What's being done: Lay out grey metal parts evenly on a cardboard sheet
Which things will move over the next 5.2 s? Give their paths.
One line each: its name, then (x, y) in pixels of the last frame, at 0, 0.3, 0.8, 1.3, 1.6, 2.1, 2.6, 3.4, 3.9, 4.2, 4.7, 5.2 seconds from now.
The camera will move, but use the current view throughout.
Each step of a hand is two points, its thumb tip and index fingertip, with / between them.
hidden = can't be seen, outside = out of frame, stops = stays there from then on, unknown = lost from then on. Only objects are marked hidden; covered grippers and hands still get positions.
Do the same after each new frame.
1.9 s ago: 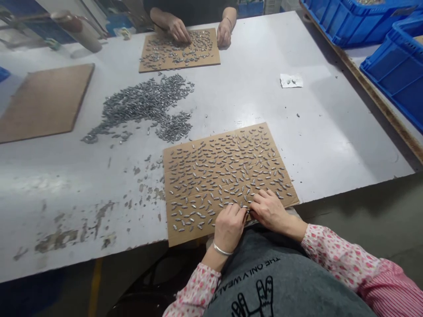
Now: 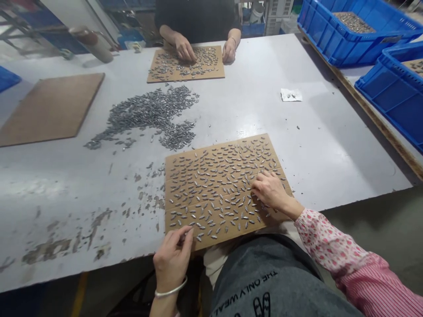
left hand: (193, 232)/(191, 229) (191, 234)/(190, 231) (191, 234)/(191, 232) (183, 239)/(185, 238) (189, 246)/(192, 245) (197, 243)/(200, 239) (201, 244)/(203, 243) (200, 235)/(203, 232) (206, 233)/(207, 232) (175, 244)/(177, 241) (190, 245)/(192, 243) (190, 248)/(193, 244)
right hand: (252, 189)/(256, 191) (246, 185)/(247, 185) (247, 184)/(250, 185) (243, 191)/(246, 193) (270, 173)/(271, 176) (300, 168)/(302, 168) stops

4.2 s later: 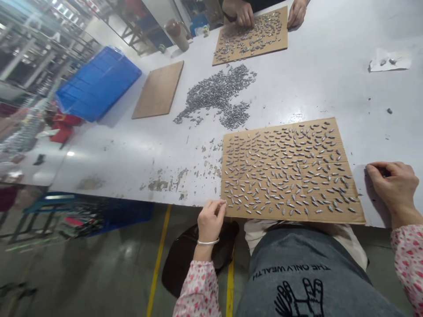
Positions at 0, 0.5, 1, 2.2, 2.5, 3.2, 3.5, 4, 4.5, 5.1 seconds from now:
left hand: (226, 205)/(227, 203) (237, 209)/(238, 209) (236, 212)/(238, 210) (227, 186)/(229, 185) (234, 180)/(235, 180) (236, 184)/(236, 185) (235, 184)/(236, 184) (240, 177)/(240, 177) (235, 175)/(237, 175) (240, 175)/(241, 175)

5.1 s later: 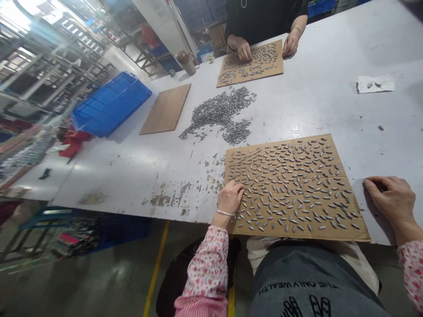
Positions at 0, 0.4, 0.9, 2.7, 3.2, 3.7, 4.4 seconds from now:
cardboard sheet covered with grey metal parts: (288, 186) (288, 186) (288, 186) (288, 186) (288, 186) (283, 176) (282, 165)
left hand: (242, 189)/(244, 189) (244, 184)/(245, 184) (244, 182)/(245, 182) (215, 199)/(211, 194) (219, 217)/(218, 211) (219, 219)/(217, 220) (219, 217)/(222, 227)
right hand: (366, 181)/(369, 182) (366, 181)/(367, 181) (364, 180)/(366, 182) (360, 178)/(358, 177) (355, 167)/(351, 164) (343, 166)/(339, 162) (341, 166)/(334, 167)

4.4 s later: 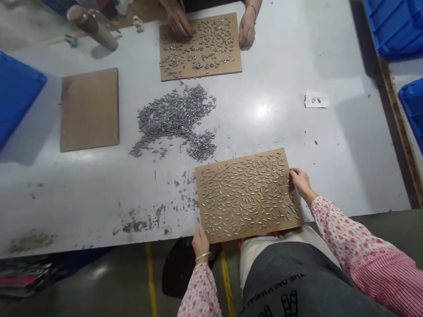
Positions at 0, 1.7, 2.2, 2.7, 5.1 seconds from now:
cardboard sheet covered with grey metal parts: (247, 194) (383, 183) (411, 163) outside outside
right hand: (291, 172)/(287, 171) (401, 176)/(395, 175) unknown

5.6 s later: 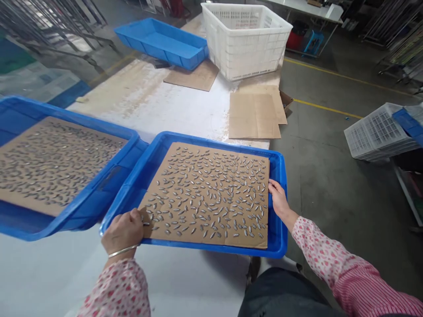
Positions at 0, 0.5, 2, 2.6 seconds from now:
right hand: (269, 184)/(268, 180) (269, 186)/(268, 180) (249, 208)/(251, 208) (254, 205)/(255, 204)

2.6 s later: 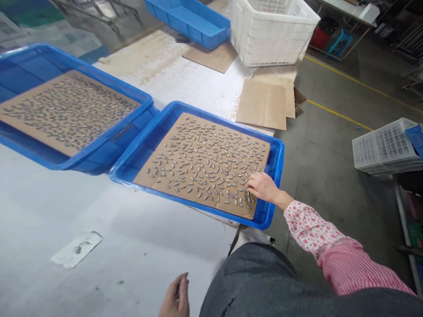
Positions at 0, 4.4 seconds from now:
left hand: (185, 280)/(186, 278) outside/(207, 312)
right hand: (247, 189)/(248, 189) (217, 273)/(219, 273)

